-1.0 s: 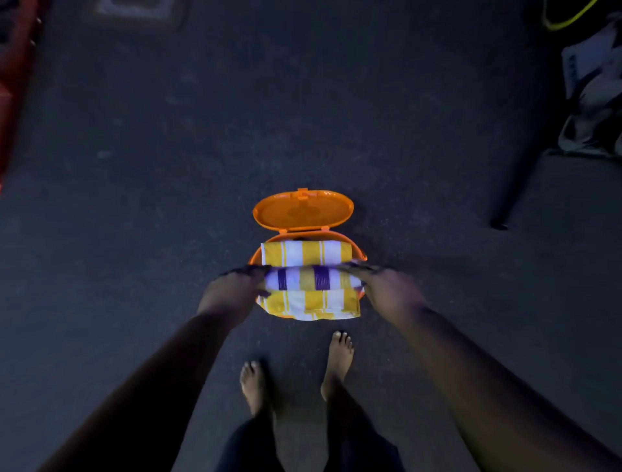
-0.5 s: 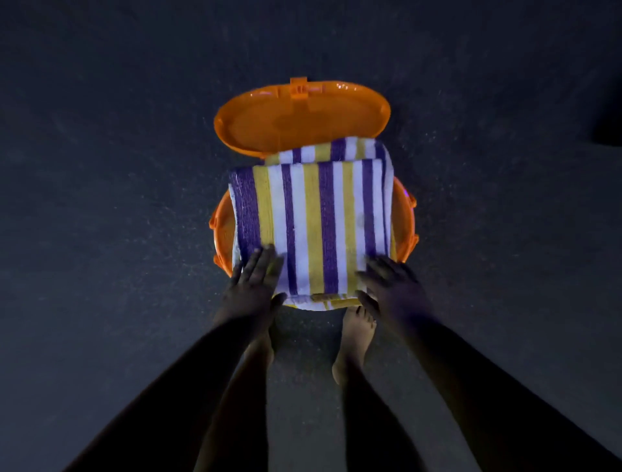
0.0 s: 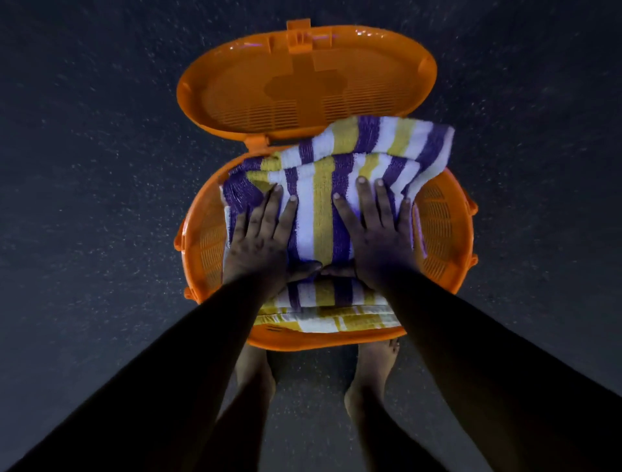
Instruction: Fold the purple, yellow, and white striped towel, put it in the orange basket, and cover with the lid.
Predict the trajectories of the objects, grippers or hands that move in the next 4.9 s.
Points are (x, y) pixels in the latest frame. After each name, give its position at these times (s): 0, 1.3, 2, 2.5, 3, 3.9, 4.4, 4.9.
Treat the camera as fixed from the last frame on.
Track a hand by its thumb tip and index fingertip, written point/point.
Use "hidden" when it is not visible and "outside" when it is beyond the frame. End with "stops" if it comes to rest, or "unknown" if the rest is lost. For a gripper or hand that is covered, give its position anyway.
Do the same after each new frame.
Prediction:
purple, yellow and white striped towel: (326, 216) (313, 231) (267, 448) hidden hidden hidden hidden hidden
orange slotted basket lid: (306, 83) (298, 56) (361, 75) (332, 275) (329, 238) (331, 236) (332, 231) (330, 238)
left hand: (317, 266)/(285, 199) (180, 45)/(215, 91) outside/(41, 113) (291, 363)/(274, 285) (316, 337)/(311, 284) (322, 340)/(312, 289) (324, 341)/(313, 284) (314, 343)/(301, 288)
right hand: (320, 270)/(343, 195) (291, 181)/(318, 148) unknown

